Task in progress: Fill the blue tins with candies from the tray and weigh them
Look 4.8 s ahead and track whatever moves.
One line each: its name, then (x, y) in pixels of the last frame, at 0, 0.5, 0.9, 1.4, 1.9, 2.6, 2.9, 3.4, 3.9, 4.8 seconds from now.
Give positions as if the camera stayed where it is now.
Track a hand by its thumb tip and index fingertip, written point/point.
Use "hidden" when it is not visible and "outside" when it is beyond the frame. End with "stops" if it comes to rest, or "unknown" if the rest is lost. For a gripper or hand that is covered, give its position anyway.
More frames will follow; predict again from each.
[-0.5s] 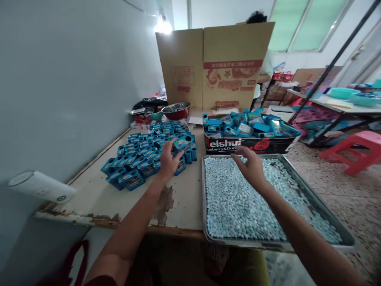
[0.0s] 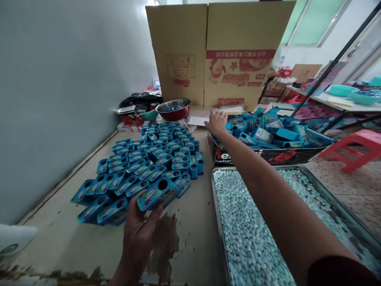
blue candy tin: (158, 194) (186, 158) (253, 207) (286, 260) (259, 247) (240, 213) (224, 211) (237, 202) (255, 192) (257, 188)
blue candy tin: hidden (217, 146) (258, 208) (277, 270) (259, 261) (228, 219) (215, 219) (226, 207) (250, 202) (251, 196)
handful of pale blue candies: hidden hidden hidden hidden hidden hidden hidden hidden (278, 198) (285, 192)
left hand: (160, 201)/(149, 189) (190, 170)/(179, 154) (242, 216)/(247, 195) (277, 277)/(246, 223) outside/(237, 236) (237, 234)/(220, 200) (226, 229)/(207, 204) (232, 222)/(227, 191) (253, 213)/(251, 188) (259, 212)/(246, 185)
right hand: (208, 121)/(212, 115) (219, 132)/(222, 133) (247, 194)/(249, 197) outside/(286, 227) (281, 280)/(254, 223) (261, 277)/(248, 256) (241, 263)/(233, 261) (282, 206)/(279, 198) (275, 191)/(273, 191) (297, 174)/(288, 180)

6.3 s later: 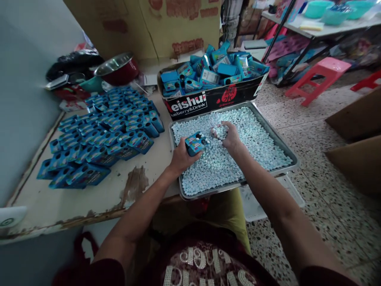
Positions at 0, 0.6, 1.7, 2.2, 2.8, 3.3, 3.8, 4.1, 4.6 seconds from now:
blue candy tin: (193, 140) (196, 138) (188, 137) (199, 135) (199, 131) (203, 132) (193, 135) (193, 141) (193, 139)
blue candy tin: (196, 147) (198, 143) (190, 145) (201, 143) (200, 141) (206, 140) (193, 147) (191, 152) (192, 150)
handful of pale blue candies: hidden (202, 129) (208, 125) (211, 123) (231, 131) (216, 133) hidden hidden hidden
left hand: (201, 153)/(189, 139) (203, 149)/(190, 136) (199, 151)/(185, 135) (204, 152)/(196, 133) (210, 150)/(199, 130) (213, 149)/(202, 131) (203, 157)/(193, 135) (196, 162)/(195, 137) (198, 158)/(193, 136)

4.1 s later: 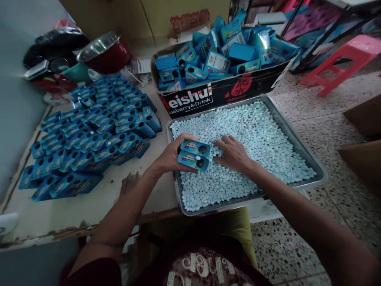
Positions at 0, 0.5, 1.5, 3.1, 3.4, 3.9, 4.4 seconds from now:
blue candy tin: (196, 148) (195, 144) (200, 137) hidden hidden hidden hidden
blue candy tin: (193, 161) (194, 158) (201, 149) hidden hidden hidden hidden
blue candy tin: hidden hidden hidden (196, 73) (196, 73) (179, 88) (191, 166)
blue candy tin: hidden hidden hidden (244, 52) (234, 52) (237, 100) (222, 162)
left hand: (199, 175)/(197, 142) (201, 169)/(195, 140) (212, 162)/(198, 136) unknown
right hand: (216, 154)/(215, 145) (238, 112)/(229, 122) (233, 108)/(230, 118) (241, 72)/(246, 54) (234, 62)/(232, 48) (248, 113)/(259, 95) (232, 177)/(236, 155)

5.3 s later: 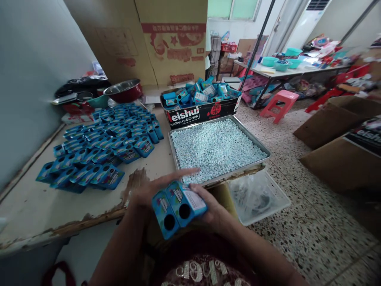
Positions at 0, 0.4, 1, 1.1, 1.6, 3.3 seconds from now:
blue candy tin: (165, 214) (179, 164) (187, 134) (190, 136) (197, 138) (191, 147)
blue candy tin: hidden hidden (185, 142) (188, 144) (197, 145) (185, 153)

